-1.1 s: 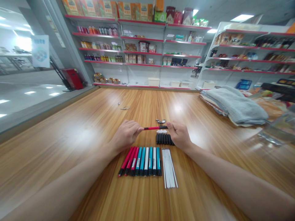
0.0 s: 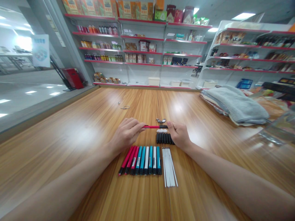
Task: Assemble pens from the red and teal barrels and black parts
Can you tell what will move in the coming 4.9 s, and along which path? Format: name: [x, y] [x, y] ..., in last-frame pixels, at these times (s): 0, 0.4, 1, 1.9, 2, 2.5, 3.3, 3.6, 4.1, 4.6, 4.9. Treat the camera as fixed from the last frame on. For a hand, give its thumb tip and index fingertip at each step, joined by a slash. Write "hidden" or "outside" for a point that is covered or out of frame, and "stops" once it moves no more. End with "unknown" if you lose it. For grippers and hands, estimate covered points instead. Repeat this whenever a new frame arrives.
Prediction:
black pen grip section: [163, 127] [163, 127] [163, 127] [155, 134] [155, 134] [154, 133] [155, 133] [154, 133] [151, 129] stops
silver pen tip: hidden hidden hidden hidden hidden hidden hidden [158, 132] [164, 121] [168, 115] [166, 117]
left hand: [143, 131]/[146, 127] [143, 130]/[144, 128] [143, 130]/[143, 130] [153, 137]/[151, 136] [153, 137]/[152, 135] [154, 137]/[152, 135] [152, 136]/[150, 136] [149, 134]/[147, 136] [145, 131]/[144, 134] stops
right hand: [168, 123]/[173, 133] [168, 123]/[173, 133] [168, 123]/[173, 133] [160, 131]/[166, 141] [161, 130]/[166, 139] [160, 131]/[166, 139] [160, 132]/[164, 137] [161, 131]/[163, 134] [179, 114]/[178, 116] [171, 114]/[167, 115] [170, 115]/[165, 116]

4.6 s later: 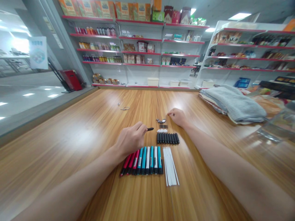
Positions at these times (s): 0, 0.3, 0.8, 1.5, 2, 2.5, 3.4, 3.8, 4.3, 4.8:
black pen grip section: [150, 130] [150, 129] [150, 129] [149, 129] [149, 128] [149, 129] [148, 126] [154, 132] stops
silver pen tip: [168, 115] [166, 117] [164, 118] [164, 118] [164, 118] [164, 119] [165, 120] hidden hidden hidden
left hand: [146, 130]/[144, 133] [146, 131]/[144, 134] [145, 131]/[144, 134] [145, 130]/[143, 133] [145, 130]/[143, 133] [144, 130]/[143, 133] [144, 128]/[147, 127] [151, 135]/[152, 132] [151, 135]/[150, 135] [151, 134]/[150, 135]
right hand: [171, 114]/[167, 115] [170, 115]/[166, 116] [167, 117]/[163, 114] [166, 118]/[163, 115] [166, 118]/[163, 115] [167, 118]/[163, 115] [185, 116]/[183, 114] [159, 133]/[164, 137] [159, 134]/[160, 132] [159, 133]/[160, 133]

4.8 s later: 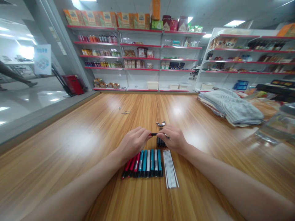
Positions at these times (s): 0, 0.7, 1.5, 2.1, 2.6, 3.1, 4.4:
black pen grip section: [154, 134] [155, 134] [156, 133] [159, 131] [155, 136] [152, 143] [152, 144]
left hand: [151, 138]/[150, 138] [151, 139]/[150, 137] [150, 137]/[151, 133] [150, 135]/[145, 138] [147, 133]/[143, 137] stops
right hand: [159, 136]/[159, 136] [160, 136]/[157, 134] [161, 136]/[156, 132] [163, 132]/[159, 129] [160, 136]/[157, 135] [158, 140]/[152, 140] [161, 144]/[149, 142]

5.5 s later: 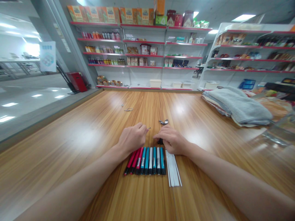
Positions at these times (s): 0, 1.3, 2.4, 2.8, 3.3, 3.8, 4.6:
white pen refill: [149, 129] [157, 140] stops
left hand: [148, 130]/[144, 133] [154, 141]/[155, 140] stops
right hand: [165, 140]/[155, 140] [174, 123]/[171, 123] [173, 126]/[171, 124] stops

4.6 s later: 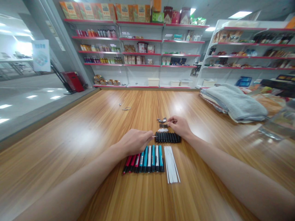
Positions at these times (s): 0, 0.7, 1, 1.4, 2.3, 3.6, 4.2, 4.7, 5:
black pen grip section: [179, 139] [179, 139] [179, 139] [179, 139] [179, 139] [179, 139] [184, 140] stops
white pen refill: [154, 136] [155, 135] [155, 134] [166, 122] hidden [180, 169] [175, 164] stops
right hand: [169, 123]/[167, 122] [159, 138]/[156, 135] [159, 132]/[159, 133] [174, 120]/[175, 122] [195, 120]/[195, 122] [182, 160]/[193, 162] [174, 155]/[190, 163] [186, 142]/[201, 149] [183, 138]/[193, 144]

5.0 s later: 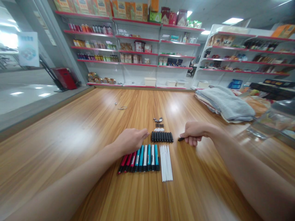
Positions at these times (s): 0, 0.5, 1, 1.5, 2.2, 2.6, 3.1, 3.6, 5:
red pen barrel: hidden hidden hidden hidden [146, 139] [155, 136] [159, 134] [159, 138] [131, 130]
black pen grip section: [181, 139] [178, 137] [175, 138] stops
left hand: [147, 136]/[145, 137] [148, 136]/[146, 137] [147, 135]/[146, 136] [148, 135]/[145, 137] [144, 118]/[145, 121] [150, 132]/[151, 127] [152, 140]/[155, 135] [155, 133]/[154, 129] [136, 121]/[137, 121]
right hand: [178, 137]/[188, 143] [179, 138]/[182, 141] [177, 138]/[180, 140] [177, 138]/[180, 138] [149, 158]/[142, 145] [153, 142]/[152, 135] [161, 132]/[162, 133] [153, 140]/[153, 136] [171, 127]/[169, 126]

